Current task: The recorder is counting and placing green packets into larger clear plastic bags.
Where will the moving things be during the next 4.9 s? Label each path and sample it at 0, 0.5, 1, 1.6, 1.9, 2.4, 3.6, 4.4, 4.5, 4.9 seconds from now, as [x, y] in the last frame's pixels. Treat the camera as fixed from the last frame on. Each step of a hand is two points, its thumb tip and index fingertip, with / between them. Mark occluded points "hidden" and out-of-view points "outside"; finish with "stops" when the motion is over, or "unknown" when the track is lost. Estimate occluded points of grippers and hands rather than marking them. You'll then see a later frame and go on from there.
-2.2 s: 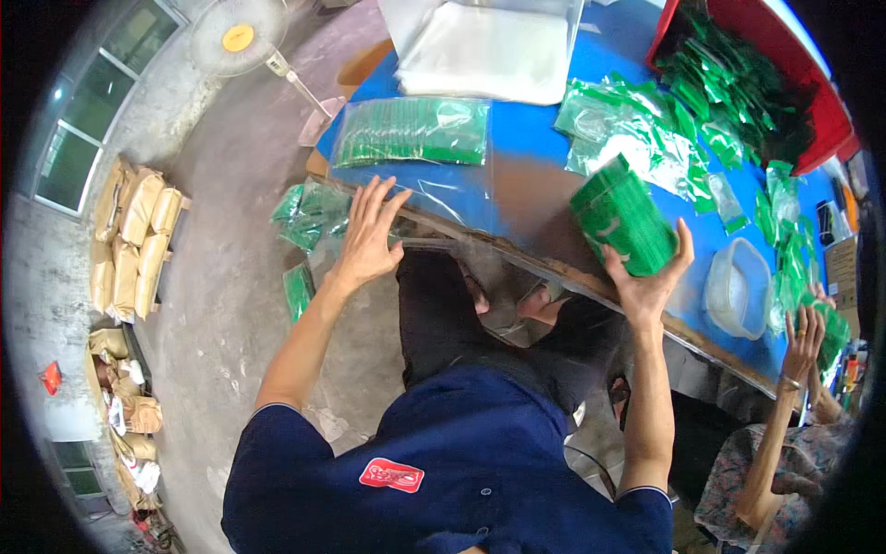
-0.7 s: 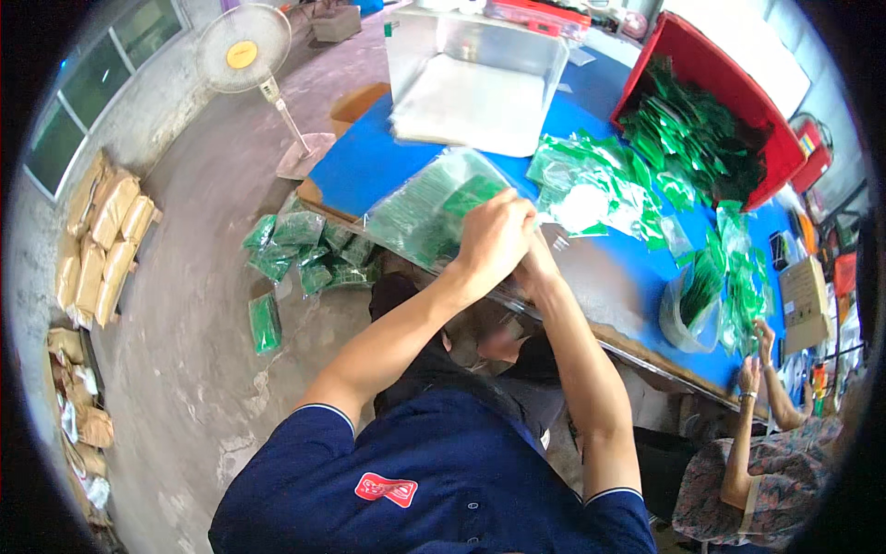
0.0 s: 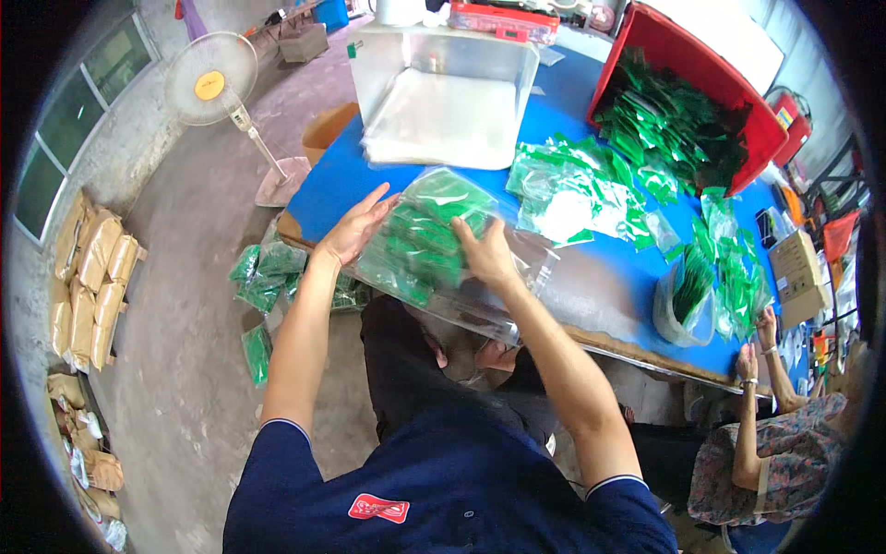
large clear plastic bag of green packets: [436, 242] [440, 245] [452, 247] [400, 217] [400, 217] [400, 217] [400, 217] [399, 216] [405, 213] [411, 207]
stack of green packets: [691, 284] [691, 284] [691, 284] [706, 250] [561, 256] [558, 239] [554, 348] [504, 321] [470, 306] [459, 270]
left hand: [385, 201]/[386, 183] [408, 246]/[418, 185] [457, 260]/[477, 221] [487, 262]/[472, 176] [545, 291]/[560, 233] [553, 278]/[543, 196] [520, 339]/[560, 331] [409, 255]/[415, 235] [403, 246]/[403, 237] [435, 229]/[434, 221]
right hand: [453, 212]/[492, 207] [448, 273]/[481, 233] [658, 277]/[723, 271] [715, 258]/[717, 252] [572, 262]/[576, 234] [540, 285]/[582, 227] [558, 319]/[543, 310] [509, 300]/[498, 288] [472, 287]/[463, 277] [462, 245]/[454, 242]

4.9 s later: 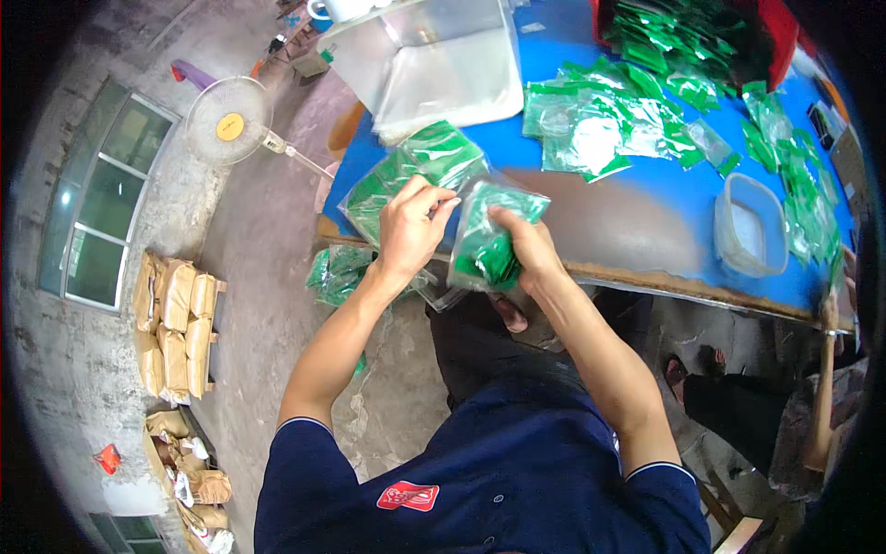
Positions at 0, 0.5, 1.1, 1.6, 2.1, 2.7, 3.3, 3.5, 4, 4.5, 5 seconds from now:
large clear plastic bag of green packets: [413, 187] [432, 202] [438, 204] [457, 216] [467, 219] [470, 221] [474, 215] [482, 221] [412, 213] stops
stack of green packets: [494, 237] [473, 235] [477, 234] [468, 218] hidden hidden hidden hidden hidden hidden hidden
bunch of green and clear packets: [604, 120] [604, 120] [604, 120] [604, 120] [604, 120] [604, 120] [604, 120] [604, 120] [605, 163] [541, 261] [549, 267]
left hand: [455, 201]/[452, 194] [475, 183]/[473, 176] [501, 157]/[490, 138] [427, 186]/[433, 180] [445, 187]/[453, 167] [433, 203]/[432, 170] [489, 226]/[488, 175] [498, 243]/[502, 195] [454, 240]/[466, 216] [535, 287]/[541, 283] [554, 287]/[558, 281]
right hand: [489, 211]/[485, 209] [459, 188]/[446, 194] [523, 169]/[483, 163] [460, 174]/[451, 196] [515, 162]/[529, 177] [482, 210]/[496, 225] [602, 165]/[610, 154] [569, 130]/[590, 95] [592, 199]/[603, 144] [602, 267]/[623, 216] [594, 279]/[592, 235]

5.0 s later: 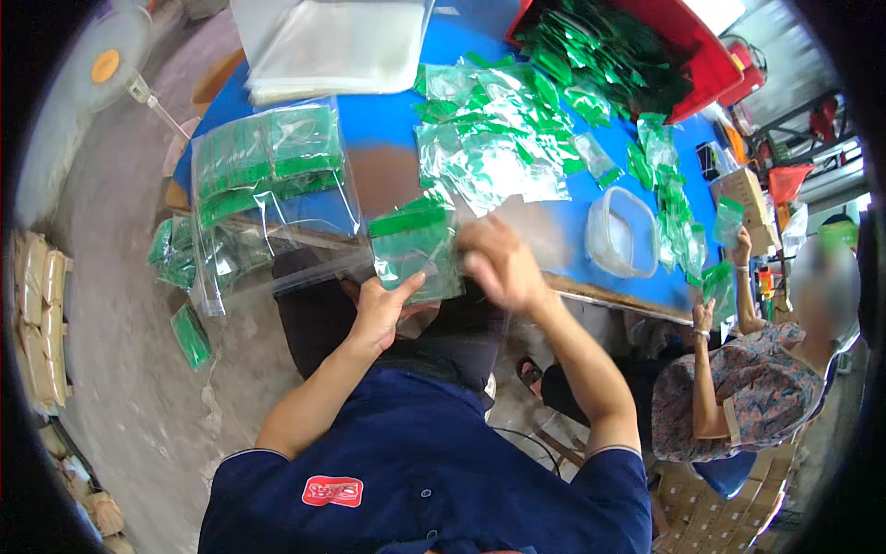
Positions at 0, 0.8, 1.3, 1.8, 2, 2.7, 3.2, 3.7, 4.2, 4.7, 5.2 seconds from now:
bunch of green and clear packets: [415, 252] [396, 250] [396, 252] [354, 261] [380, 261] [402, 249] [402, 251] [416, 252] [413, 257] [401, 251] [392, 259]
left hand: [421, 273]/[423, 267] [404, 273]/[405, 258] [399, 276]/[402, 258] [370, 290]/[369, 268] [388, 292]/[392, 273] [410, 274]/[410, 257] [398, 281]/[400, 260] [413, 288]/[416, 265] [406, 290]/[410, 266] [398, 286]/[399, 260] [388, 293]/[391, 266]
right hand: [465, 269]/[466, 223] [460, 248]/[465, 211] [463, 252]/[464, 214] [427, 219]/[426, 226] [444, 205]/[434, 224] [464, 230]/[459, 214] [471, 245]/[469, 226] [489, 240]/[495, 225] [465, 208]/[461, 199] [470, 178]/[481, 154] [455, 235]/[458, 213]

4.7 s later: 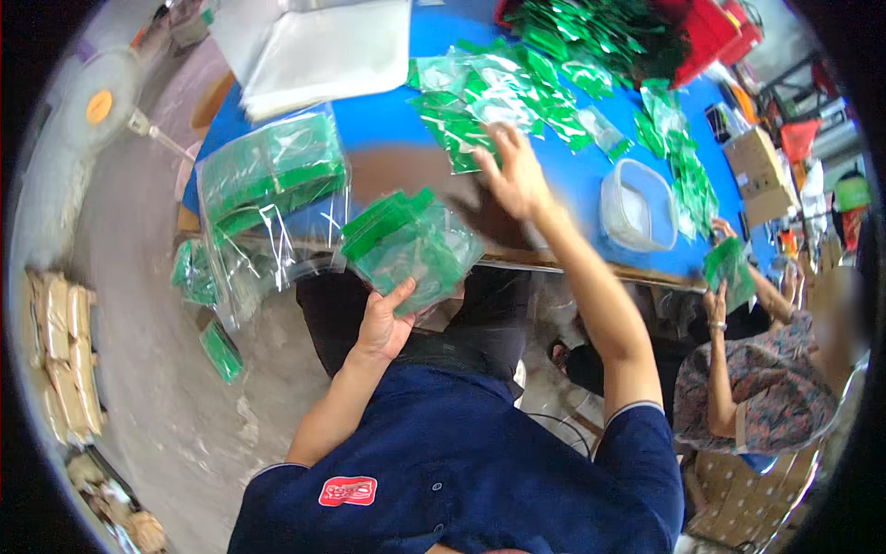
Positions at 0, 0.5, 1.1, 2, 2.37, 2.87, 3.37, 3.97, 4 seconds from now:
bunch of green and clear packets: [411, 249] [406, 259] [404, 263] [399, 265] [388, 272] [401, 274] [402, 252] [398, 275] [396, 270]
left hand: [412, 284]/[413, 257] [404, 291]/[406, 264] [393, 307]/[403, 274] [384, 300]/[395, 275] [377, 313]/[385, 281] [388, 310]/[391, 278] [385, 301]/[393, 264] [394, 322]/[394, 285] [394, 317]/[393, 280]
right hand: [473, 169]/[482, 143] [464, 227]/[465, 205] [469, 195]/[451, 227] [467, 107]/[505, 76] [480, 209]/[481, 174] [472, 266]/[490, 211] [516, 234]/[515, 228] [482, 238]/[488, 215] [478, 246]/[482, 223]

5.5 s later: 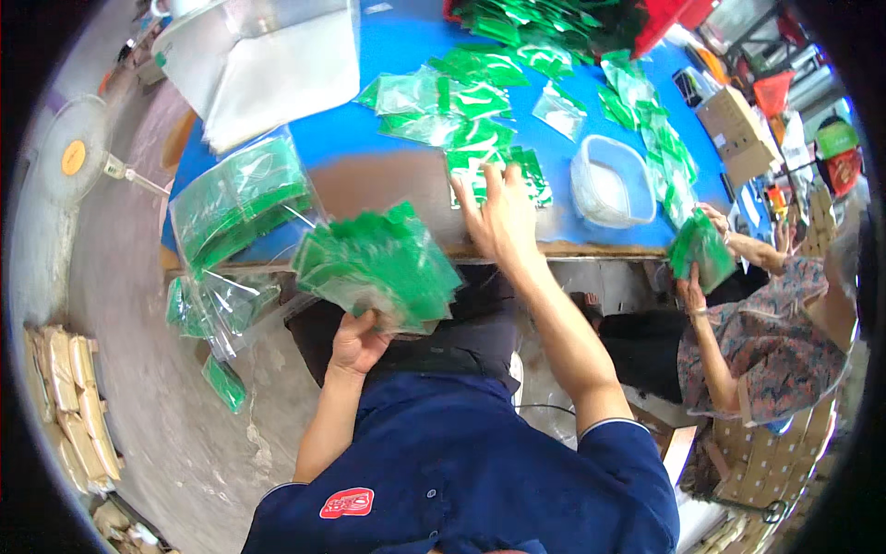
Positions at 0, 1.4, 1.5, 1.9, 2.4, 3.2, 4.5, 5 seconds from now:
bunch of green and clear packets: [378, 266] [359, 284] [358, 281] [372, 215] [412, 166] [409, 219] [430, 195] [369, 262]
left hand: [369, 315]/[377, 283] [342, 333]/[362, 294] [342, 327]/[360, 288] [371, 264]/[369, 225] [418, 215]/[366, 129] [414, 257]/[399, 205] [303, 275]/[260, 236] [259, 233]/[254, 229]
right hand: [451, 193]/[476, 183] [428, 245]/[442, 190] [436, 253]/[440, 222] [436, 231]/[442, 175] [414, 223]/[440, 149] [455, 231]/[435, 215] [429, 243]/[485, 153] [386, 266]/[389, 202]

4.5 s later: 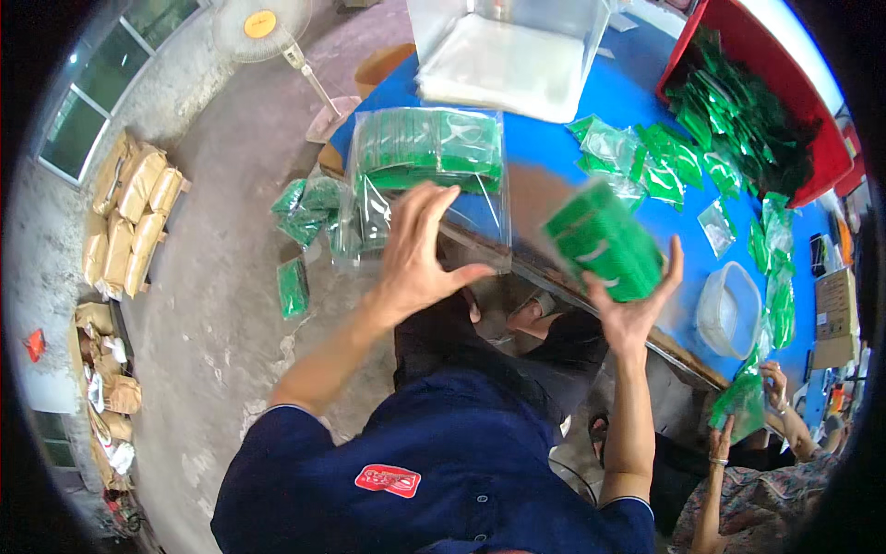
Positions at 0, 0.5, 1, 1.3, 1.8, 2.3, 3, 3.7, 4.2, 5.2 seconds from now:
large clear plastic bag of green packets: [428, 170] [441, 159] [449, 169] [459, 168] [459, 185] [468, 188] [500, 192] [516, 198] [508, 195] [502, 202]
bunch of green and clear packets: [605, 242] [533, 268] [563, 265] [521, 226] [493, 165] [479, 175] hidden hidden hidden hidden
left hand: [471, 244]/[458, 190] [451, 187]/[450, 181] [487, 199]/[484, 193] [487, 188]/[486, 185] [493, 161]/[473, 131] [420, 152]/[430, 131] [460, 150]/[473, 137] [514, 147]/[527, 130] [421, 282]/[403, 255] [457, 157]/[444, 130]
right hand: [583, 281]/[662, 233] [552, 279]/[570, 229] [572, 259]/[556, 236] [527, 215]/[526, 202] [497, 161]/[497, 161] [490, 145]/[500, 159] [520, 204]/[565, 184] [470, 270]/[471, 248] [461, 253]/[458, 229] [547, 393]/[557, 386]

